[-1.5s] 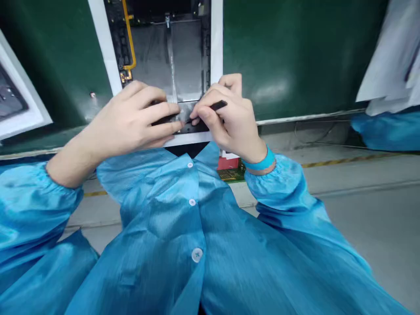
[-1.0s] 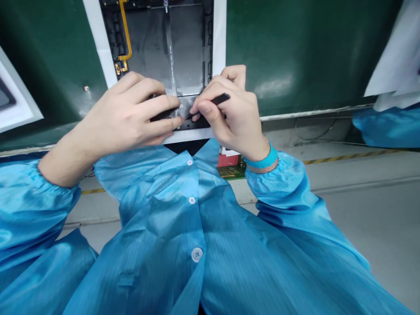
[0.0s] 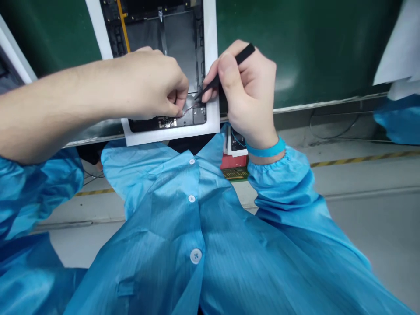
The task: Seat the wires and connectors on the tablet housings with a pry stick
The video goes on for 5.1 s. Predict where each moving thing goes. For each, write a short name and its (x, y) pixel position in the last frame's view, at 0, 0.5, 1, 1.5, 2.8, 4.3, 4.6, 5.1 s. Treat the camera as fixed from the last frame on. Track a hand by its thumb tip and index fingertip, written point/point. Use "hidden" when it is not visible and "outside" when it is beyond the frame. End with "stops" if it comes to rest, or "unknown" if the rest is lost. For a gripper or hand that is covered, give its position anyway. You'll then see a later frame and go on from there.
black tweezer-like pry stick: (224, 72) (228, 71) (230, 72) (229, 73) (227, 72) (206, 95) (203, 97) (203, 93)
black tablet housing on white sheet: (157, 45) (160, 40) (161, 46) (163, 49) (163, 50) (163, 56) stops
left hand: (177, 107)/(170, 112) (186, 106)/(168, 109) (201, 106)/(167, 107) (199, 106)/(169, 107) (222, 109)/(167, 104) (174, 129)/(183, 116) (170, 133)/(180, 118) (169, 130)/(178, 118)
right hand: (219, 54)/(206, 82) (221, 56)/(209, 84) (227, 47)/(210, 81) (239, 42)/(213, 77) (226, 52)/(210, 78) (195, 89)/(192, 109) (194, 92)/(189, 113) (191, 85)/(187, 107)

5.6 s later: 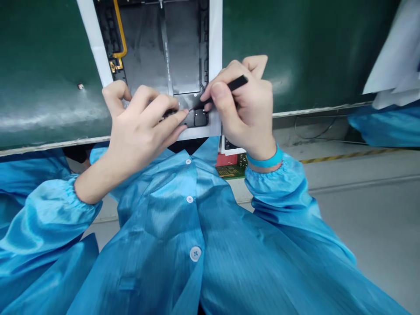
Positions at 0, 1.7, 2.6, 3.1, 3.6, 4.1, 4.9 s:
black tweezer-like pry stick: (220, 93) (236, 62) (273, 41) (274, 41) (243, 69) (190, 106) (192, 102)
black tablet housing on white sheet: (157, 45) (164, 78) (164, 78) (164, 78) (164, 78) (148, 56) (154, 59)
right hand: (215, 85)/(199, 107) (243, 32)/(214, 91) (274, 5)/outside outside/(250, 18) (256, 41)/(227, 68) (181, 99)/(179, 113) (182, 97)/(184, 109)

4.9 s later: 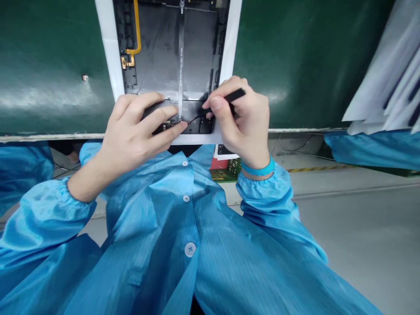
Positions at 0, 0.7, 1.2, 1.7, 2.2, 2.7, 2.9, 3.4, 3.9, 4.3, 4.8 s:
black tweezer-like pry stick: (218, 106) (240, 104) (300, 97) (295, 99) (226, 128) (225, 127) (226, 128) (228, 128) (225, 125) (219, 130) (225, 120)
black tablet housing on white sheet: (174, 48) (175, 50) (181, 57) (181, 57) (179, 70) (179, 74) stops
left hand: (179, 133)/(182, 126) (175, 135)/(179, 124) (110, 98)/(119, 44) (116, 73)/(128, 59) (182, 137)/(178, 123) (183, 141)/(182, 127) (174, 141)/(191, 129) (175, 141)/(188, 130) (173, 142)/(194, 131) (173, 146)/(192, 131) (170, 146)/(188, 128)
right hand: (212, 99)/(202, 113) (234, 99)/(220, 113) (306, 82)/(260, 82) (313, 79)/(271, 101) (212, 132)/(207, 129) (207, 132)/(204, 131) (210, 132)/(206, 132) (214, 138)/(206, 131) (209, 131)/(202, 129) (203, 131)/(198, 132) (205, 125)/(201, 120)

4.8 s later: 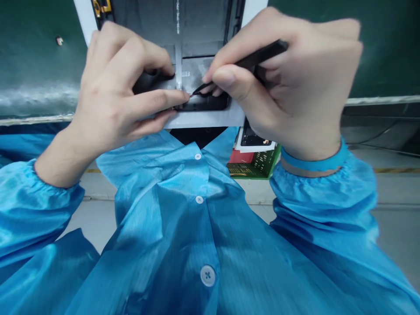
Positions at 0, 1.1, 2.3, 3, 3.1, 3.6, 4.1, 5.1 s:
black tweezer-like pry stick: (240, 67) (237, 70) (228, 61) (223, 72) (217, 75) (222, 78) (228, 67) (277, 36)
black tablet housing on white sheet: (171, 18) (172, 17) (177, 42) (182, 43) (181, 45) (180, 33) (178, 32) (191, 26)
left hand: (168, 126)/(187, 97) (172, 122)/(190, 96) (166, 111)/(177, 93) (172, 116)/(177, 102) (176, 103)/(176, 100) (161, 90)/(175, 99) (178, 88)/(168, 78) unknown
right hand: (205, 80)/(201, 78) (205, 85)/(198, 81) (191, 83)/(190, 79) (173, 100)/(178, 98) (154, 109)/(164, 106) (191, 86)/(189, 99) (197, 70)/(194, 91) (242, 19)/(219, 61)

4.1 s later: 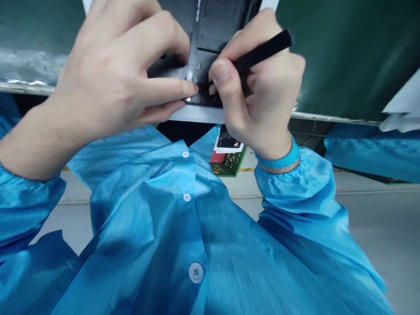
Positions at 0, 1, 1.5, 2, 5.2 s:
black tweezer-like pry stick: (249, 60) (303, 34) (376, 19) outside hidden
black tablet housing on white sheet: (194, 18) (205, 16) (192, 28) (175, 44) (175, 44)
right hand: (223, 56)/(206, 82) (277, 9)/(241, 52) unknown

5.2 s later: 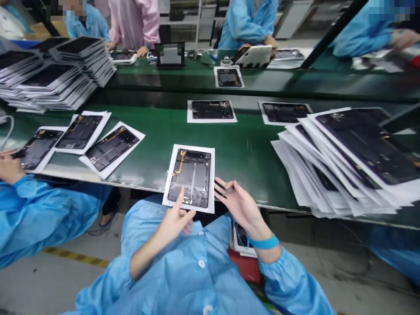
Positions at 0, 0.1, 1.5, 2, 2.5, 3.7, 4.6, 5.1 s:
black tweezer-like pry stick: (230, 187) (239, 179) (229, 113) (308, 135) outside hidden hidden (223, 165)
black tablet housing on white sheet: (191, 178) (191, 178) (191, 178) (191, 178) (191, 178) (191, 178) (191, 178) (190, 162)
black tablet housing on white sheet: (212, 110) (212, 110) (210, 88) (290, 103) outside (374, 147) hidden hidden
left hand: (198, 210)/(182, 185) (188, 175)/(185, 165) (202, 75)/(193, 75) unknown
right hand: (233, 178)/(229, 190) (241, 169)/(235, 183) (224, 105)/(224, 106) (293, 149)/(278, 156) outside (412, 148)/outside unknown

